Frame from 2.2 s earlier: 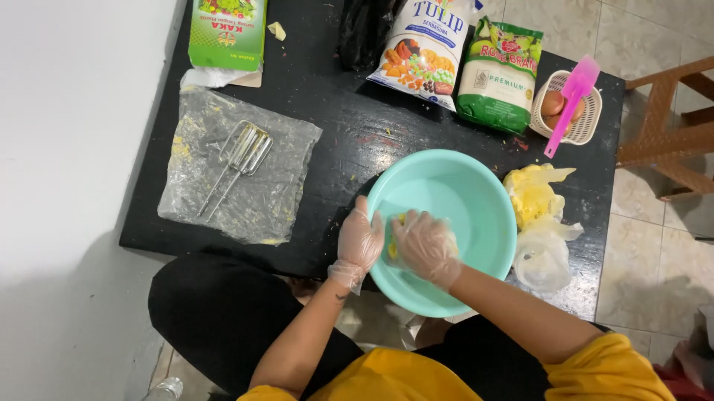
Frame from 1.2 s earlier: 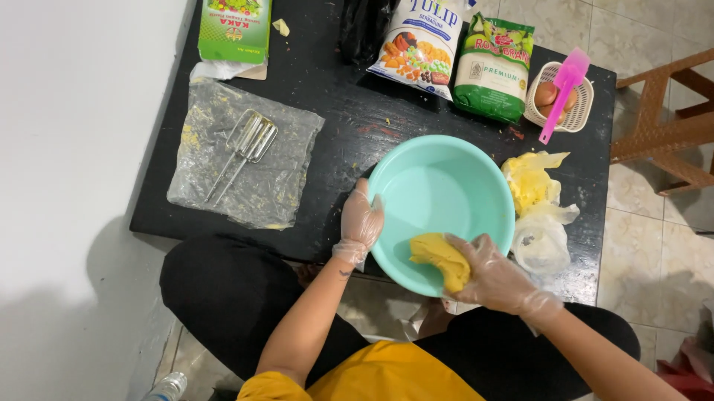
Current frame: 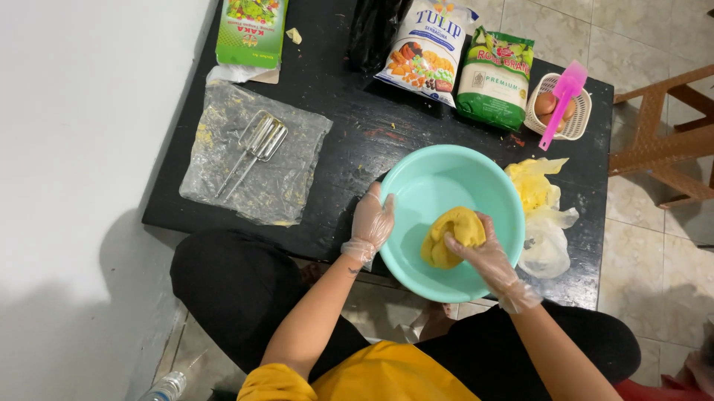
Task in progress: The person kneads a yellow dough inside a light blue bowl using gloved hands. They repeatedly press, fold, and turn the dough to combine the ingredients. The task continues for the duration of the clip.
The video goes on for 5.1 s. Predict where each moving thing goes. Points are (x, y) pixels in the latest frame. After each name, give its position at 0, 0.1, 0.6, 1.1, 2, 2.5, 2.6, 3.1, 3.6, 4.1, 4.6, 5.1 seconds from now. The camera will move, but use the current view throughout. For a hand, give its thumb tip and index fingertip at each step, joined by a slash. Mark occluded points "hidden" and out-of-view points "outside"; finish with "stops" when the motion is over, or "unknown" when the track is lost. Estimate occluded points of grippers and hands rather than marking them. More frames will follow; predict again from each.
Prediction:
yellow dough ball: (453, 236) (450, 246) (445, 255) (412, 240) (413, 229) (416, 246) (425, 254) (421, 236) (443, 233) (446, 259) (446, 239) (454, 221)
light blue plastic bowl: (451, 223) (448, 221) (448, 223) (447, 225) (436, 223) (419, 221) (416, 222) (419, 222) (423, 221) (443, 211) (436, 211) (427, 208)
left hand: (393, 195)/(388, 194) (393, 194)/(387, 192) (392, 192)/(385, 191) (394, 189)/(386, 186) (419, 182)/(418, 153) (443, 241)/(406, 232) (430, 269)/(412, 250) (439, 267)/(468, 244) (470, 229)/(447, 203) (420, 271)/(454, 266) (438, 266)/(457, 248) (474, 209)/(460, 196)
right hand: (452, 240)/(466, 219) (437, 267)/(465, 229) (467, 261)/(457, 215) (396, 259)/(410, 219) (479, 243)/(522, 212) (465, 237)/(479, 225) (466, 237)/(478, 225) (475, 246)/(487, 236) (473, 243)/(487, 233) (481, 242)/(499, 232) (480, 256)/(495, 247) (477, 238)/(493, 226)

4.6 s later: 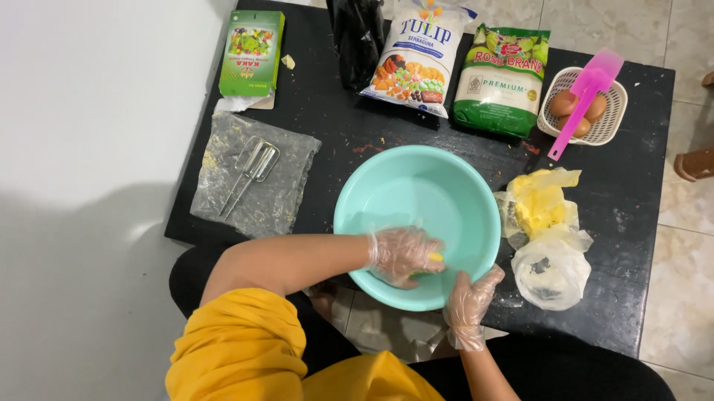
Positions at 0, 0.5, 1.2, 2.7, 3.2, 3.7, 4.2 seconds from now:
yellow dough ball: (413, 260) (426, 240) (386, 269) (408, 286) (431, 262) (437, 246) (406, 272)
left hand: (417, 285)/(441, 267) (460, 226)/(448, 211) (393, 266)/(413, 233) (411, 296)/(439, 279) (444, 280)/(456, 263) (469, 234)/(456, 227) (411, 272)/(409, 216)
right hand: (461, 277)/(478, 268) (469, 256)/(489, 244) (461, 258)/(485, 248) (464, 261)/(486, 250) (462, 268)/(482, 260) stops

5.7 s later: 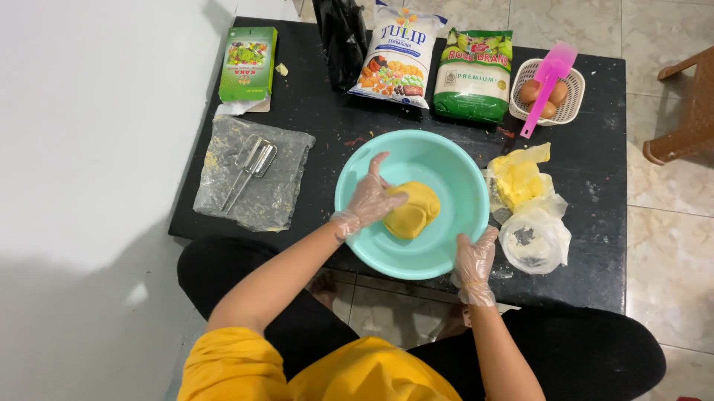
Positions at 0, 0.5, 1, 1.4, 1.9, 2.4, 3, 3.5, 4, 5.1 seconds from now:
yellow dough ball: (411, 209) (415, 228) (422, 218) (416, 202) (398, 226) (420, 230) (415, 201) (403, 229) (419, 236) (389, 226)
light blue plastic bowl: (412, 205) (414, 205) (412, 203) (409, 206) (411, 205) (411, 205) (411, 207) (408, 211) (408, 210) (405, 224)
left hand: (409, 198)/(387, 156) (415, 258)/(435, 236) (443, 214)/(437, 214) (427, 178)/(416, 156) (412, 244)/(424, 208) (437, 245)/(450, 222) (427, 178)/(417, 171) (408, 247)/(426, 219) (452, 247)/(449, 231) (389, 251)/(396, 219)

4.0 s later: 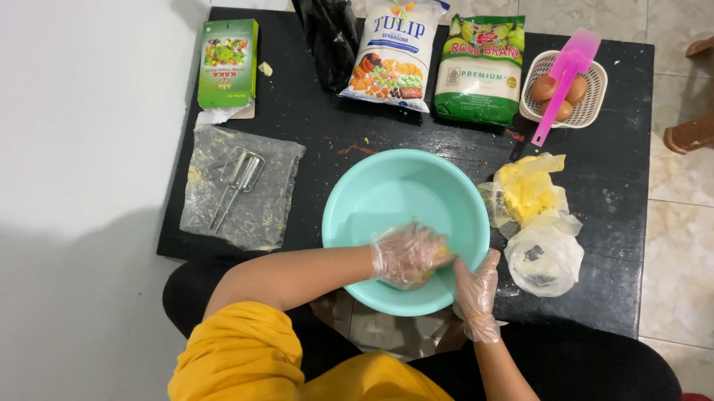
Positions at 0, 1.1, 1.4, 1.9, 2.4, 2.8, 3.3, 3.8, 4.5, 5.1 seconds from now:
yellow dough ball: (417, 261) (383, 258) (388, 280) (407, 262) (404, 233) (377, 270) (402, 260) (418, 230) (394, 262) (399, 264)
light blue plastic bowl: (405, 232) (402, 244) (401, 245) (402, 246) (413, 236) (410, 240) (410, 239) (416, 236) (410, 243) (410, 244)
left hand: (452, 275)/(449, 254) (384, 287)/(391, 250) (395, 300)/(430, 265) (426, 266)/(426, 250) (421, 235)/(415, 187) (373, 286)/(401, 257) (416, 279)/(421, 254) (449, 221)/(427, 207) (377, 277)/(398, 246) (394, 290)/(433, 247)
right hand: (453, 257)/(472, 248) (459, 262)/(473, 253) (458, 262)/(471, 253) (457, 266)/(469, 256) (466, 264)/(480, 257) (459, 263)/(475, 255) (458, 265)/(474, 255) (470, 260)/(483, 252) (466, 265)/(478, 256) (465, 264)/(480, 255)

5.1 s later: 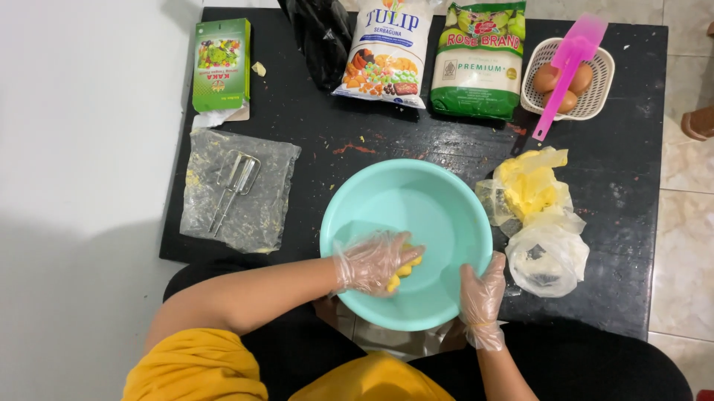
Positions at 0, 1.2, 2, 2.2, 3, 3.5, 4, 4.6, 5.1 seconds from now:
yellow dough ball: (394, 265) (393, 256) (414, 261) (414, 247) (387, 266) (398, 250) (401, 225) (388, 278) (416, 253)
left hand: (390, 291)/(428, 248) (394, 279)/(405, 231) (412, 263)/(429, 256) (438, 259)/(436, 248) (382, 302)/(393, 252) (438, 261)/(430, 259) (416, 213)/(408, 180) (395, 311)/(412, 275) (453, 261)/(434, 243)

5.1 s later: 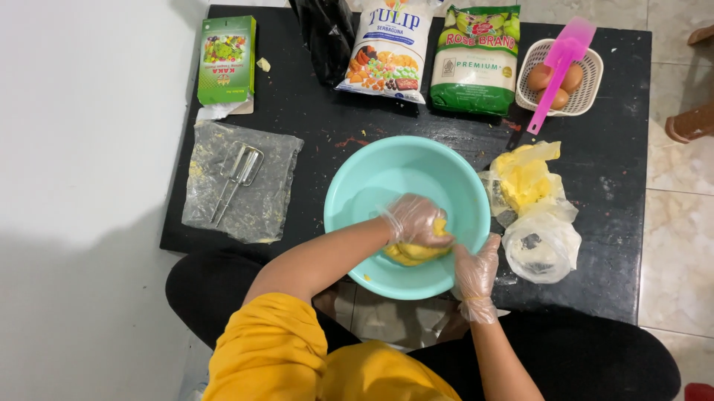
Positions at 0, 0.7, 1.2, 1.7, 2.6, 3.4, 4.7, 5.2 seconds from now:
yellow dough ball: (416, 239) (388, 214) (378, 215) (383, 218) (395, 225) (398, 246) (417, 245) (407, 243)
left hand: (454, 243)/(434, 228) (376, 257)/(362, 229) (378, 292)/(381, 282) (380, 229)/(378, 225) (391, 208)/(394, 205) (420, 252)/(412, 201) (425, 199)/(407, 162) (358, 201)/(351, 180)
right hand: (451, 238)/(471, 231) (463, 244)/(485, 236) (459, 243)/(478, 237) (460, 243)/(479, 237) (465, 245)/(484, 236) (467, 244)/(484, 235) (471, 237)/(489, 232) (408, 205)/(433, 204)

